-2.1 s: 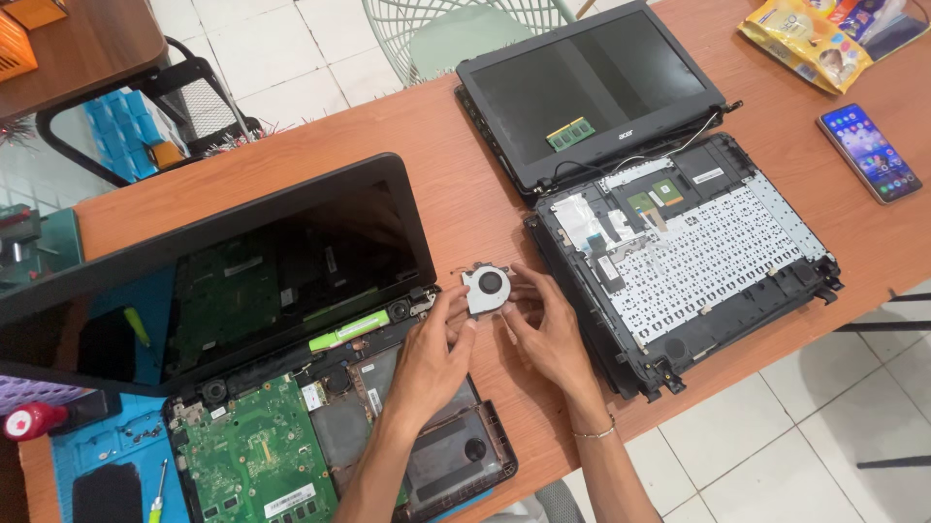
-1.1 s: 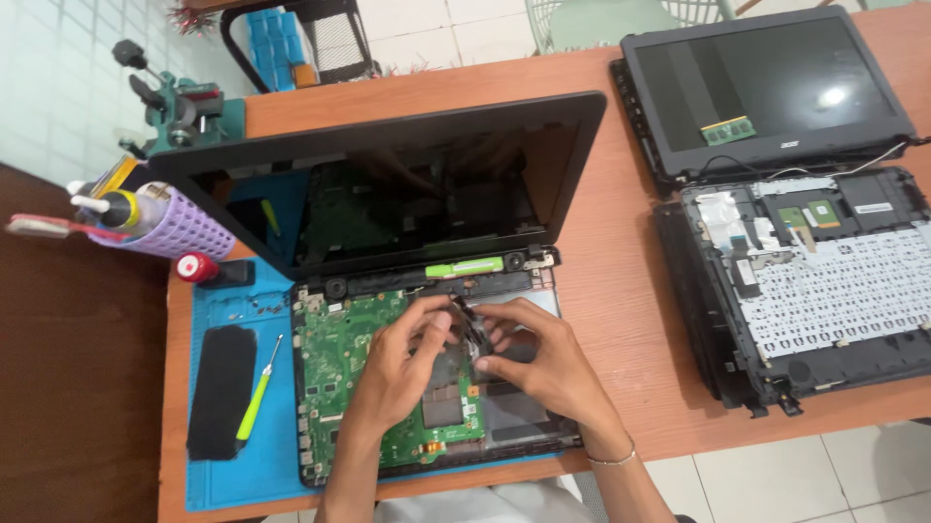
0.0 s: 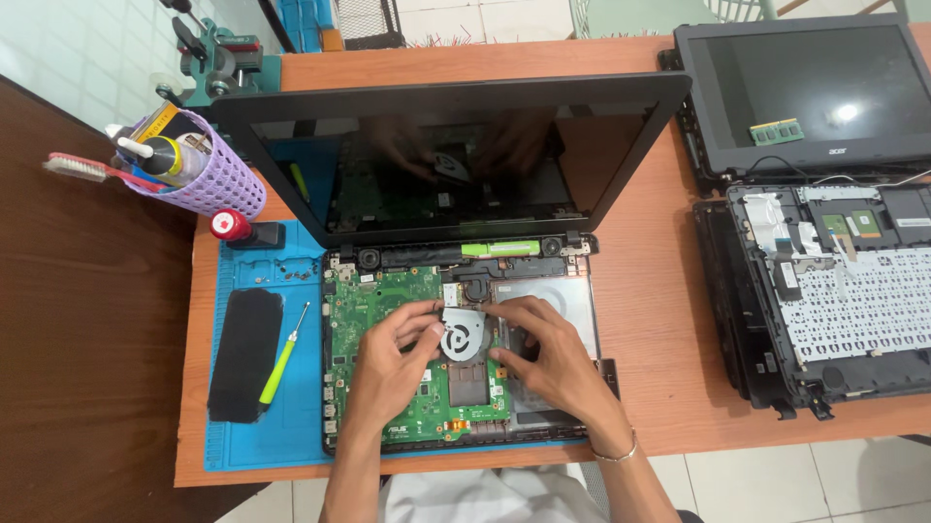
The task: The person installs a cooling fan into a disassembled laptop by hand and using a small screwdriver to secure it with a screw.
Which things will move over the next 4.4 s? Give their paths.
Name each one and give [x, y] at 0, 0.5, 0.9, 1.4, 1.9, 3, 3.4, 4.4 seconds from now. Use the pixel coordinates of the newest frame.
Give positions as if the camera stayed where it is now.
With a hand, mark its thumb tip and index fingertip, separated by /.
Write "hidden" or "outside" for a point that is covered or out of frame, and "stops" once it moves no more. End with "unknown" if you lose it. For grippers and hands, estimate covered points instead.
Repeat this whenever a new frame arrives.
silver laptop cooling fan: [463, 334] [463, 339] [462, 341] [472, 342] [484, 348] [475, 340] [483, 341] [465, 342]
left hand: [440, 327]/[442, 304] [440, 337]/[437, 316] [437, 337]/[435, 318] [460, 339]/[459, 324] [457, 336]/[468, 322] [419, 326]/[431, 314] [420, 325]/[432, 316] [443, 360]/[446, 346]
right hand: [487, 358]/[483, 305] [501, 337]/[489, 306] [495, 347]/[493, 311] [486, 358]/[486, 314] [499, 354]/[492, 319] [496, 336]/[487, 316] [509, 330]/[498, 316] [499, 335]/[490, 311]

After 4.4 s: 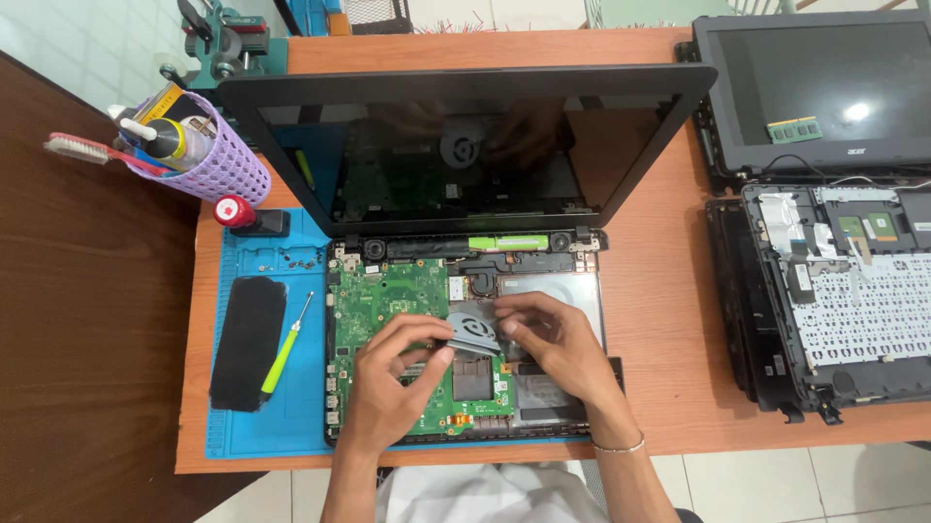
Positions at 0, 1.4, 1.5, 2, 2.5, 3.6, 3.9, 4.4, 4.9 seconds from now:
left hand: [448, 352]/[452, 337] [404, 313]/[416, 295] [406, 316]/[417, 299] [454, 342]/[448, 324] [438, 330]/[439, 315] stops
right hand: [504, 328]/[496, 304] [490, 371]/[505, 314] [494, 349]/[513, 315] [484, 344]/[505, 307] [490, 355]/[493, 303] [501, 342]/[503, 312] [497, 346]/[501, 314] [485, 360]/[493, 304] [488, 365]/[485, 309]

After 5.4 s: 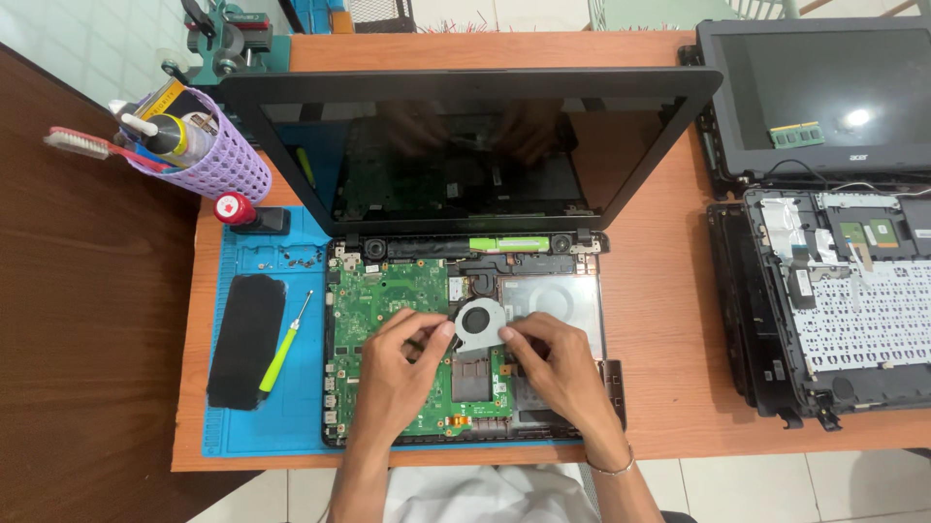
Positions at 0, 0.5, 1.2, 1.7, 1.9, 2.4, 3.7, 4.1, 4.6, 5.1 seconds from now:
silver laptop cooling fan: [479, 324] [476, 326] [479, 339] [479, 331] [474, 334] [473, 333] [478, 335] [459, 351] [424, 352] [422, 352]
left hand: [448, 329]/[448, 327] [448, 326]/[448, 310] [445, 311]/[456, 296] [452, 322]/[452, 303] [450, 319]/[450, 304] [448, 317]/[441, 300] [458, 329]/[446, 309] [445, 334]/[445, 326] [409, 331]/[405, 328] [406, 333]/[404, 328]
right hand: [504, 332]/[507, 335] [500, 339]/[501, 311] [500, 348]/[494, 309] [502, 339]/[501, 308] [504, 336]/[502, 309] [500, 335]/[501, 314] [503, 337]/[508, 320] [488, 349]/[488, 334] [475, 321]/[475, 310] [462, 316]/[465, 307]

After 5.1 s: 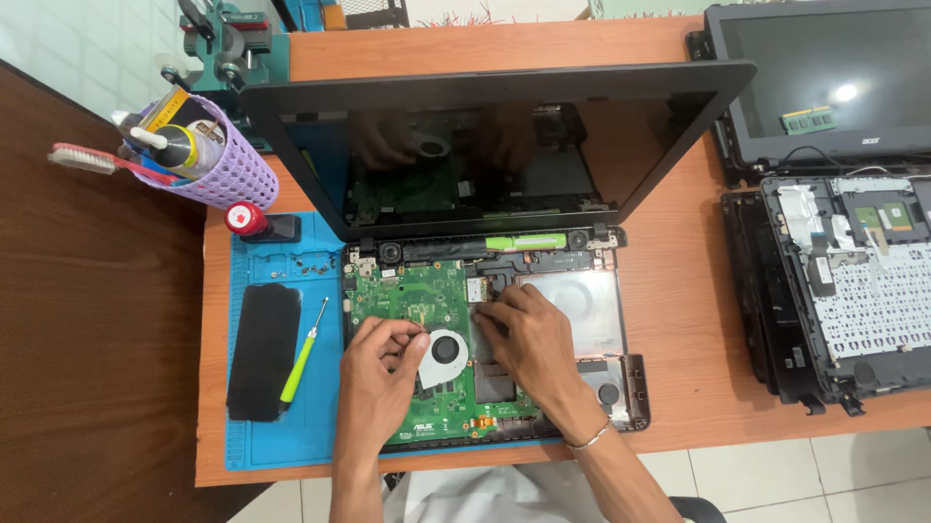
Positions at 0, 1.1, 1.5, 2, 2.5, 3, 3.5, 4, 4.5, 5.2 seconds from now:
silver laptop cooling fan: [442, 357] [310, 411] [377, 380] [487, 341] [491, 335] stops
left hand: [425, 339]/[422, 334] [278, 403]/[281, 399] [351, 365]/[350, 361] [467, 321]/[466, 314] [471, 326]/[466, 310] [466, 352]/[458, 343] [468, 355]/[460, 345] [468, 353]/[464, 350] [464, 353]/[459, 340] [469, 348]/[462, 324]
right hand: [480, 319]/[483, 310] [345, 345]/[333, 338] [437, 354]/[422, 324] [504, 375]/[503, 311] [509, 363]/[508, 313] [505, 361]/[507, 313] [504, 365]/[507, 310] stops

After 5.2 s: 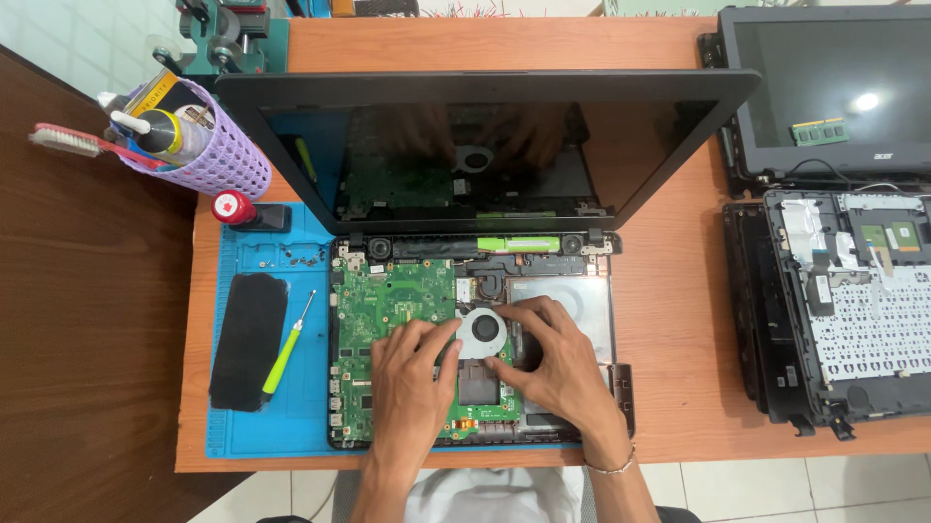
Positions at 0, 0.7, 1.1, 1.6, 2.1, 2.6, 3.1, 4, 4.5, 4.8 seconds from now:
left hand: [460, 346]/[455, 321] [461, 347]/[459, 322] [467, 350]/[459, 319] [467, 354]/[459, 321] [452, 345]/[456, 315] [456, 355]/[455, 317] [453, 365]/[451, 331] [461, 358]/[461, 325] stops
right hand: [489, 365]/[497, 310] [503, 352]/[509, 311] [502, 348]/[511, 316] [504, 348]/[509, 318] [506, 345]/[509, 320] [499, 348]/[501, 309] [500, 343]/[504, 310] [498, 347]/[501, 306] [497, 346]/[500, 307] [486, 338]/[488, 292]

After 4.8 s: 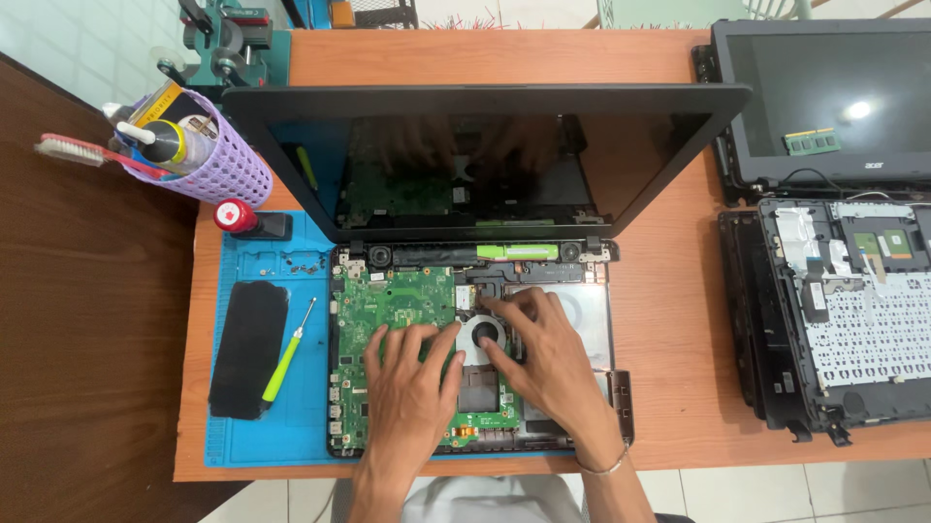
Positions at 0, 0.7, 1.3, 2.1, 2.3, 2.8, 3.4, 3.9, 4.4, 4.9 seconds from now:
left hand: [461, 359]/[454, 325] [455, 359]/[451, 325] [455, 360]/[450, 324] [442, 353]/[436, 323] [438, 354]/[434, 323] [451, 360]/[454, 325] [456, 357]/[457, 328] [460, 359]/[460, 327] stops
right hand: [483, 344]/[484, 298] [470, 332]/[475, 297] [473, 335]/[474, 298] [472, 323]/[471, 301] [462, 316]/[459, 300] [500, 336]/[496, 315] [493, 338]/[495, 318] [492, 333]/[494, 313] [488, 346]/[490, 314] [485, 357]/[493, 313]

